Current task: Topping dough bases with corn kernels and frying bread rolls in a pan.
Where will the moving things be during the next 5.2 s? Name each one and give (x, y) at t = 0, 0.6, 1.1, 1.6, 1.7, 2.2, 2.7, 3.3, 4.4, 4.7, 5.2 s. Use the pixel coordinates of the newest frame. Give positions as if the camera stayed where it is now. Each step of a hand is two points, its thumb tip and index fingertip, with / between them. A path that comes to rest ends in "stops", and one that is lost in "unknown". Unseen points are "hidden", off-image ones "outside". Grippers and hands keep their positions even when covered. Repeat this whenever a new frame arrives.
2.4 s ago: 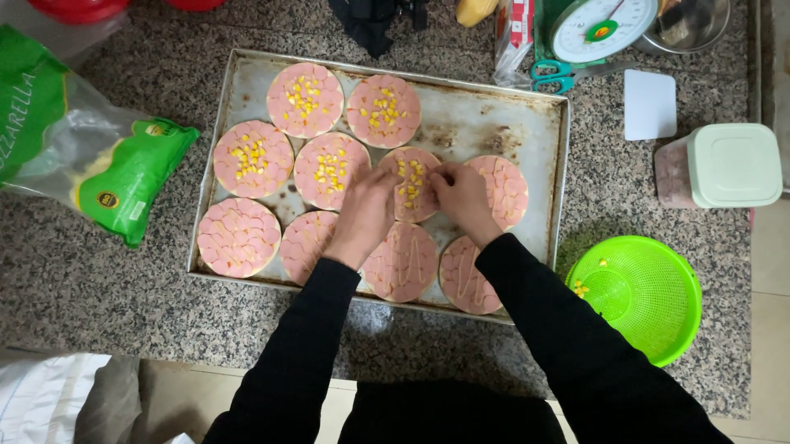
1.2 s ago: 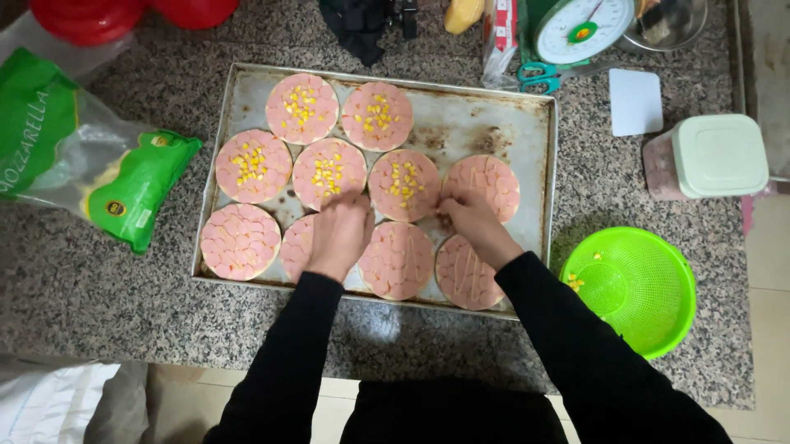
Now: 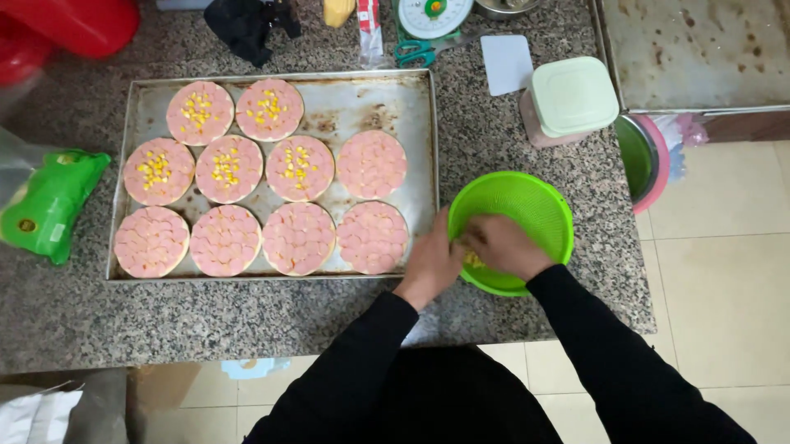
handful of corn kernels: hidden hidden hidden (494, 237) (496, 230) (458, 198) (377, 157) (376, 166) (368, 162) stops
left hand: (457, 241)/(448, 208) (453, 240)/(446, 200) (452, 233)/(443, 200) (453, 225)/(442, 197) (452, 225)/(437, 196) (447, 206)/(447, 182) (378, 167)/(380, 151) (371, 152)/(380, 146) (356, 178)/(370, 174) (340, 167)/(352, 156) (346, 158)/(358, 146)
right hand: (467, 237)/(467, 234) (483, 246)/(483, 231) (465, 254)/(470, 260) (483, 227)/(484, 240) (484, 221)/(486, 234) (444, 167)/(444, 182) (377, 144)/(373, 157) (396, 155)/(389, 149) (382, 144)/(390, 150) (393, 143)/(391, 149) (431, 145)/(426, 150)

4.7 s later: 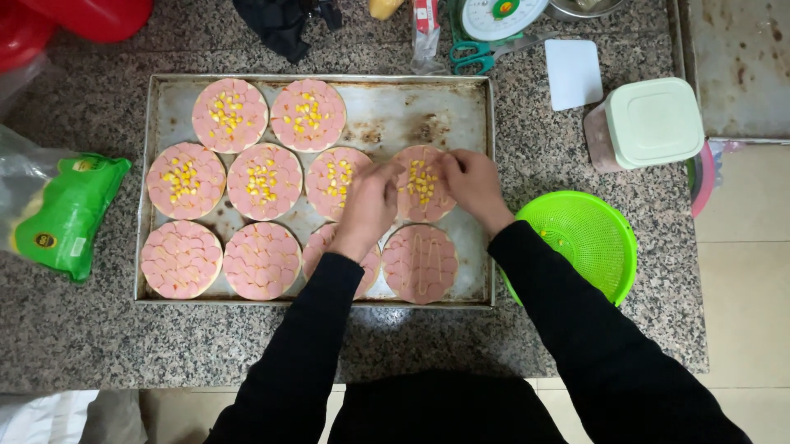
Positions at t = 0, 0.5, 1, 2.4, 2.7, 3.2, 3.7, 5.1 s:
handful of corn kernels: hidden hidden (534, 272) (534, 272) (553, 272) (587, 271) (627, 271) (615, 320)
left hand: (391, 185)/(405, 172) (401, 177)/(414, 165) (519, 265)/(502, 227) (518, 259)/(523, 215) (513, 252)/(517, 210) (510, 250)/(511, 211) (514, 244)/(512, 209) (554, 269)/(558, 274)
right hand: (445, 157)/(440, 161) (496, 168)/(486, 170) (540, 230)/(545, 219) (554, 269)/(555, 259) (520, 285)/(527, 280) (541, 271)/(555, 294) (636, 249)/(637, 256) (624, 285)/(622, 305)

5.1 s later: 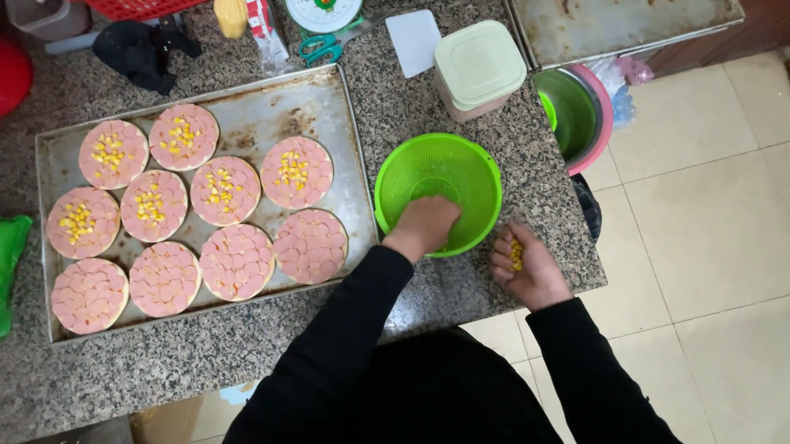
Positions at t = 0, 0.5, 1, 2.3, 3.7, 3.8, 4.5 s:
handful of corn kernels: (516, 255) (517, 248) (411, 227) (105, 291) (86, 293) (83, 293) (76, 296)
left hand: (440, 220)/(448, 225) (446, 211)/(453, 217) (398, 247)/(384, 220) (105, 291)/(114, 283) (87, 306)/(96, 296) (95, 310)/(105, 299) (78, 288)/(83, 272)
right hand: (508, 218)/(508, 237) (513, 213)/(508, 230) (402, 186)/(391, 202) (127, 266)/(138, 265) (135, 264)/(132, 261) (131, 266)/(125, 265) (113, 275)/(105, 270)

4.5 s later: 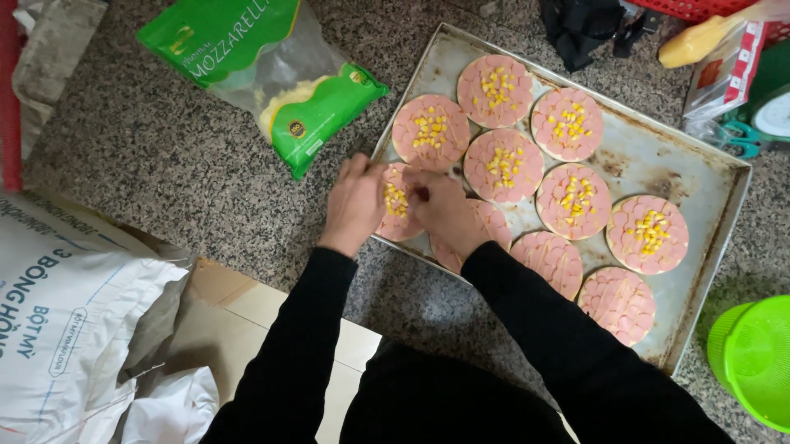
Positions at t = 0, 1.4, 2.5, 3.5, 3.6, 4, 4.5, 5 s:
large green plastic colander: (764, 363) (764, 363) outside outside outside outside outside outside
left hand: (379, 184)/(387, 171) (458, 223)/(476, 210) outside outside outside outside outside/(774, 410) outside
right hand: (408, 193)/(400, 181) (537, 220)/(527, 213) outside outside outside outside outside outside

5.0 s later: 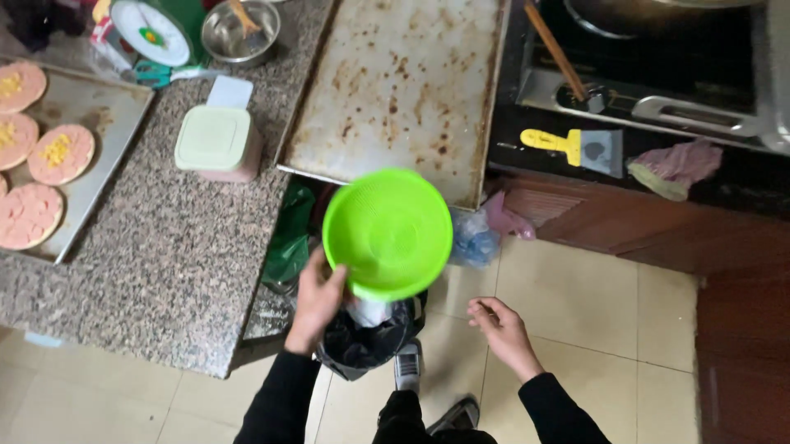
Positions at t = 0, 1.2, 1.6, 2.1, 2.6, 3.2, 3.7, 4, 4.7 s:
left hand: (343, 266)/(341, 244) (696, 305)/(688, 287) outside outside outside outside outside outside outside
right hand: (475, 308)/(470, 305) outside outside outside outside outside outside outside outside

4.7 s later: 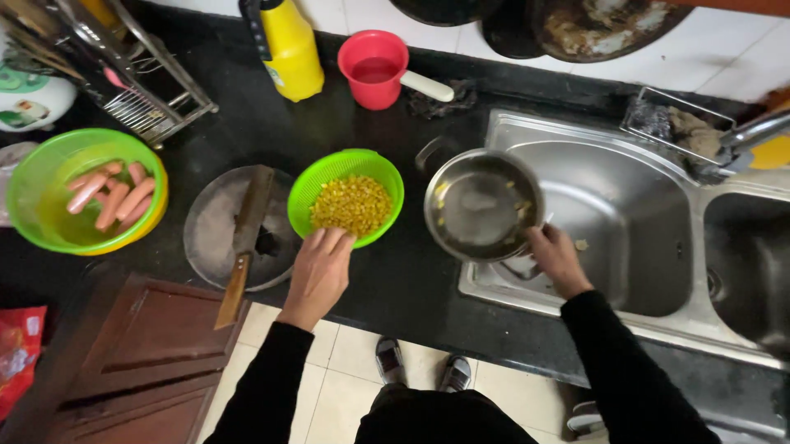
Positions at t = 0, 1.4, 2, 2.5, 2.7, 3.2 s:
small green colander of corn: (347, 199) (403, 229) stops
two-handled steel pot: (484, 206) (454, 196) (434, 192) (432, 187) (431, 185) (441, 179)
left hand: (349, 247)/(354, 240) (436, 237)/(436, 237) (446, 221)/(457, 211) (415, 221)/(423, 215) (419, 228)/(423, 225) (406, 220)/(417, 218)
right hand: (526, 229)/(525, 237) (492, 231)/(490, 228) (475, 227)/(478, 228) (476, 224)/(480, 223) (474, 221)/(484, 222) (479, 215)/(494, 214)

